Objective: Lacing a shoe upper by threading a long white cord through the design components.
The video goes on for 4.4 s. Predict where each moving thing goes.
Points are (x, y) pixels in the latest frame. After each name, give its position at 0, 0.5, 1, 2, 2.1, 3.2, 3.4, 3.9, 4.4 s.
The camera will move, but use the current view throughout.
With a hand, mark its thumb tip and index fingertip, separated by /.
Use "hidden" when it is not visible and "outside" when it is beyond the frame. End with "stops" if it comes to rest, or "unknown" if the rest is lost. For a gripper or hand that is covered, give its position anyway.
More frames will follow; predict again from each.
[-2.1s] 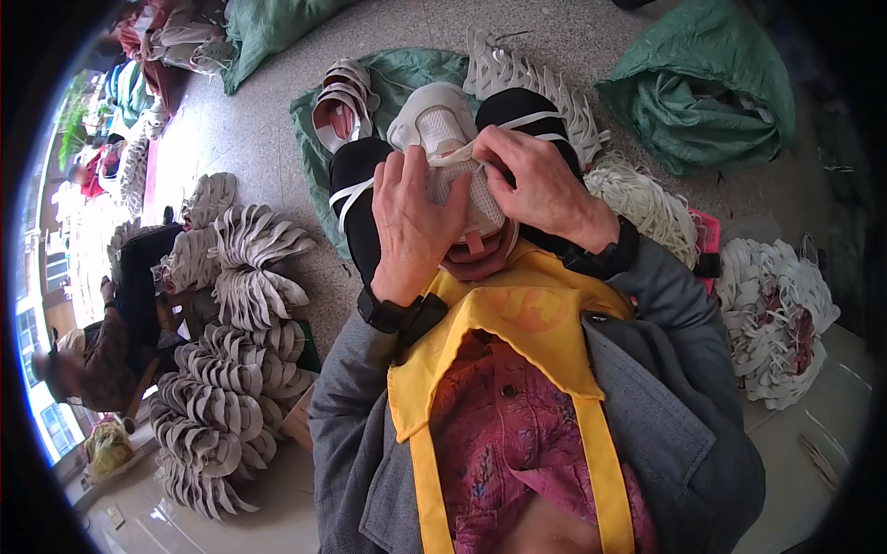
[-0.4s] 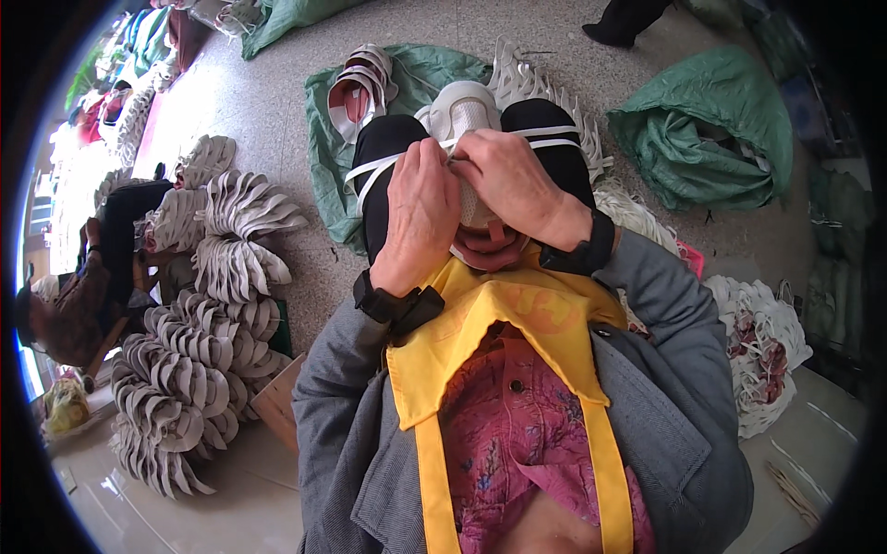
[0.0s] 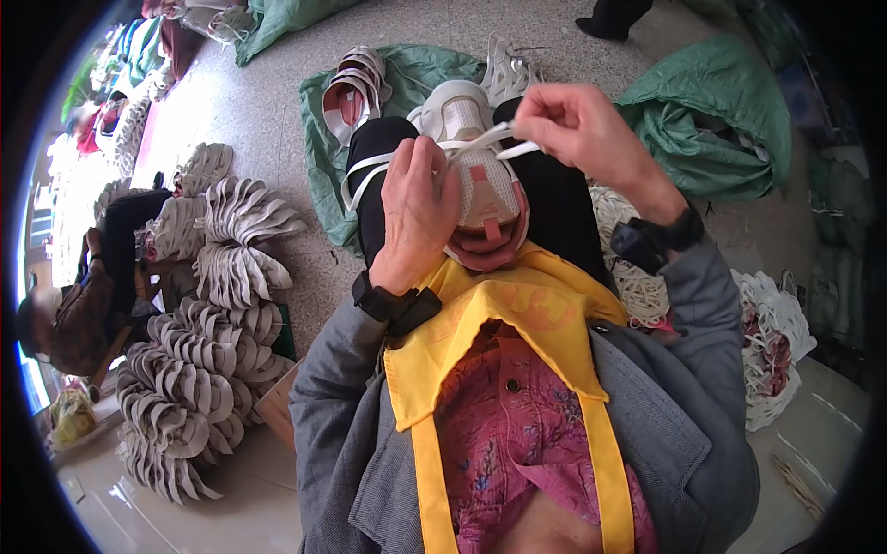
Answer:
long white shoelace: (468, 144) (485, 134) (473, 157) (456, 159) (456, 159) (458, 165) (462, 166) (463, 162) (463, 153)
left hand: (447, 167)/(440, 160) (477, 156)/(469, 154) (181, 227)/(184, 239) (440, 175)/(430, 167) (442, 174)/(432, 166) (456, 174)/(442, 158) (459, 173)/(443, 157) (452, 166)/(447, 154) (452, 155)/(450, 143)
right hand: (513, 129)/(518, 137) (503, 96)/(500, 123) (721, 186)/(723, 201) (476, 151)/(479, 144) (476, 151)/(479, 144) (468, 154)/(470, 151) (466, 154)/(473, 147) (473, 140)/(468, 132) (471, 152)/(476, 137)

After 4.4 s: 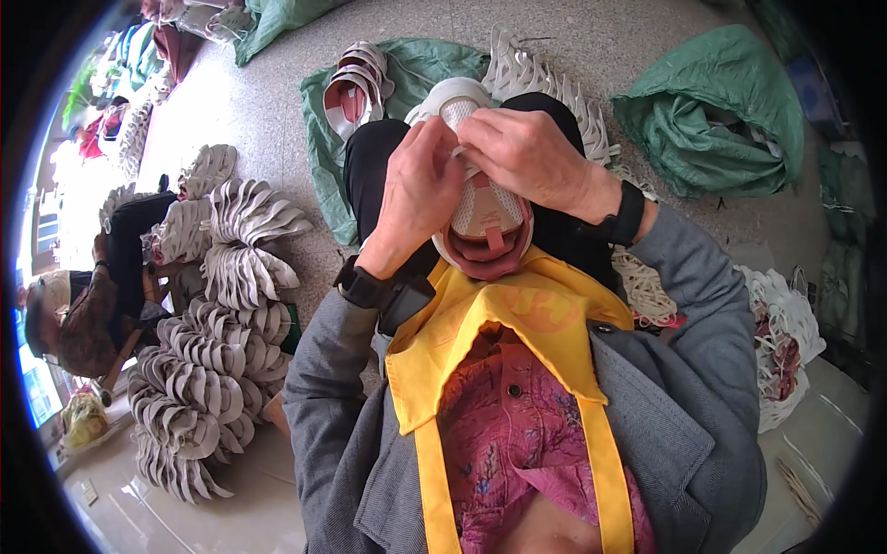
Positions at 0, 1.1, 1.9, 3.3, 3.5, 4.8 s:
long white shoelace: (462, 155) (478, 161) (479, 159) (472, 164) stops
left hand: (450, 158)/(447, 145) (466, 184)/(449, 176) (454, 190)/(441, 182) (375, 203)/(365, 201) (360, 213)/(351, 211) (305, 213)/(302, 215)
right hand: (470, 154)/(474, 139) (536, 142)/(530, 131) (515, 156)/(510, 130) (546, 158)/(546, 148) (569, 175)/(566, 166) (677, 182)/(673, 173)

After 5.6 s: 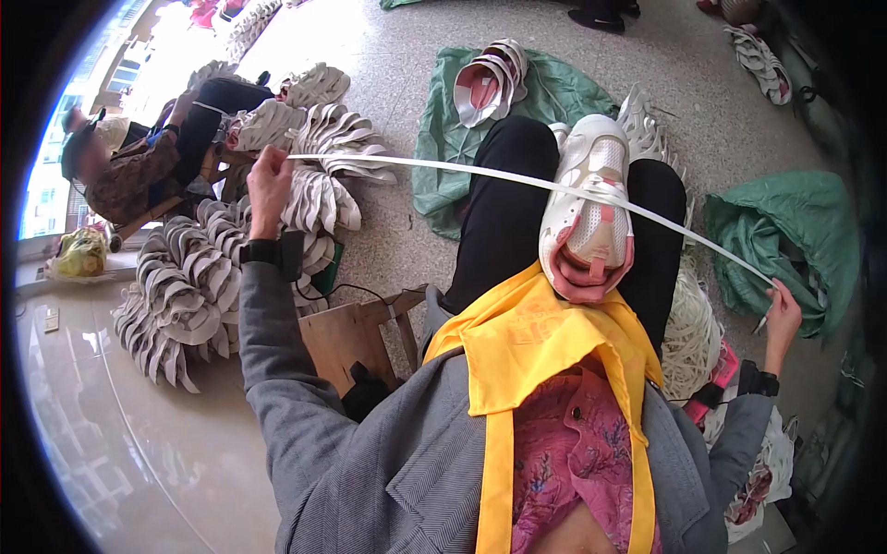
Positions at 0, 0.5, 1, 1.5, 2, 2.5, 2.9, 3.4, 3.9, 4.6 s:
left hand: (286, 159)/(283, 158) (273, 164)/(270, 165) (333, 142)/(336, 142) (551, 189)/(542, 192) (571, 182)/(561, 190) (560, 191)/(551, 185) (563, 193)/(559, 190) (558, 195)/(544, 196) (562, 196)/(549, 199) (570, 213)/(570, 196)
right hand: (779, 289)/(776, 280) (785, 295)/(782, 293) (777, 255)/(768, 246) (646, 215)/(645, 209) (644, 208)/(643, 199) (646, 210)/(642, 199) (642, 214)/(640, 202) (634, 212)/(634, 204) (624, 213)/(629, 207) (627, 233)/(635, 211)

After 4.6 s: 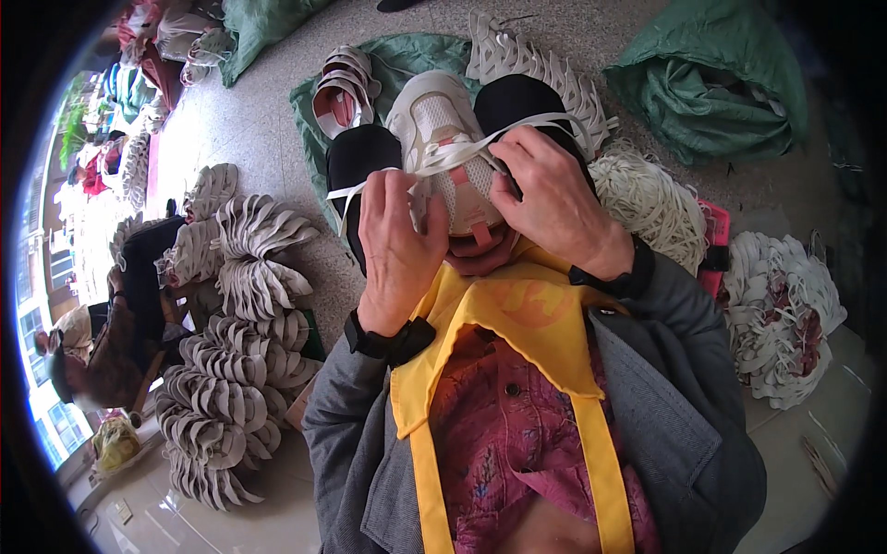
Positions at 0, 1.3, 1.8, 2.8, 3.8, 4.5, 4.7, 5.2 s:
long white shoelace: (446, 158) (439, 153) (431, 159) (424, 166) (438, 154) (439, 154) (437, 155) (458, 158)
left hand: (429, 195)/(415, 182) (419, 191)/(412, 182) (427, 193)/(414, 181) (421, 185)/(415, 177) (481, 184)/(472, 165) (404, 134)/(399, 133) (410, 130)/(401, 129) (474, 174)/(465, 156)
right hand: (500, 175)/(494, 149) (483, 172)/(477, 154) (473, 180)/(467, 163) (434, 172)/(439, 164) (471, 130)/(477, 138) (488, 110)/(498, 118) (487, 107)/(499, 113) (459, 116)/(467, 124)

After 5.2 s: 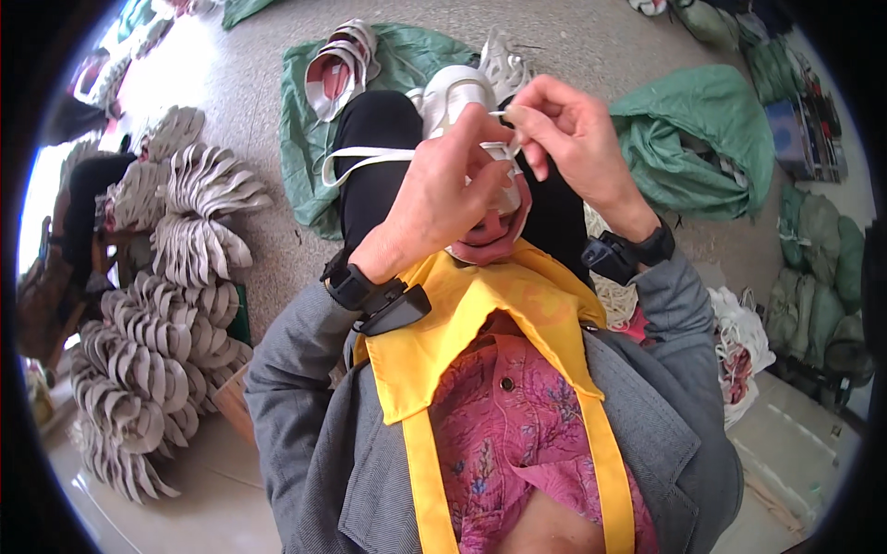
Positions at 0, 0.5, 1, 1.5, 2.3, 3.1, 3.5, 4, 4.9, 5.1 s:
long white shoelace: (492, 147) (479, 149) (472, 154) stops
left hand: (498, 166)/(497, 148) (444, 161)/(431, 145) (243, 233)/(241, 223) (418, 131)/(413, 122) (407, 140)/(411, 128) (441, 180)/(426, 175) (444, 192)/(421, 192) (374, 197)/(354, 188) (399, 208)/(379, 204) (398, 201)/(380, 204)
right hand: (511, 109)/(512, 120) (517, 140)/(520, 156) (677, 205)/(676, 215) (548, 185)/(543, 180) (540, 192)/(545, 197) (560, 160)/(561, 159) (504, 136)/(508, 137) (503, 173)/(513, 146) (513, 169)/(522, 159) (524, 163)/(530, 156)

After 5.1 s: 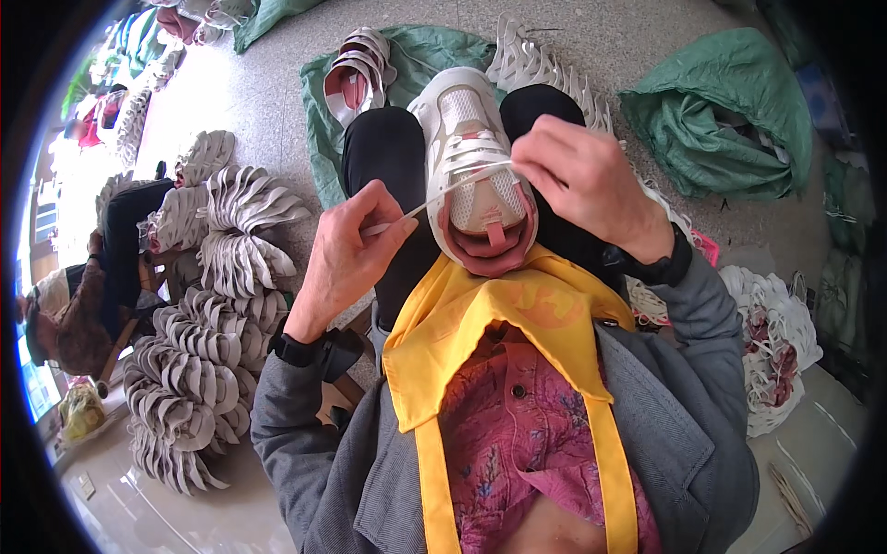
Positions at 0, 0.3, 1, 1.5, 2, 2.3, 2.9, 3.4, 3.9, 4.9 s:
long white shoelace: (471, 166) (473, 168) (468, 167) (471, 167) (475, 166) (476, 166) (473, 166) (477, 166) (496, 167) (479, 150)
left hand: (406, 219)/(387, 225) (403, 210)/(386, 220) (393, 210)/(377, 212) (368, 203)/(362, 204) (332, 223)/(324, 226) (334, 226)/(328, 228) (304, 240)/(290, 241) (330, 214)/(322, 220) (465, 189)/(456, 182) (464, 183)/(458, 169)
right hand: (528, 167)/(532, 159) (552, 179)/(548, 177) (550, 163)/(551, 159) (568, 184)/(571, 180) (642, 193)/(644, 189) (637, 187)/(638, 183) (520, 40)/(517, 34) (539, 127)/(563, 159) (580, 149)/(575, 142) (517, 169)/(523, 170)

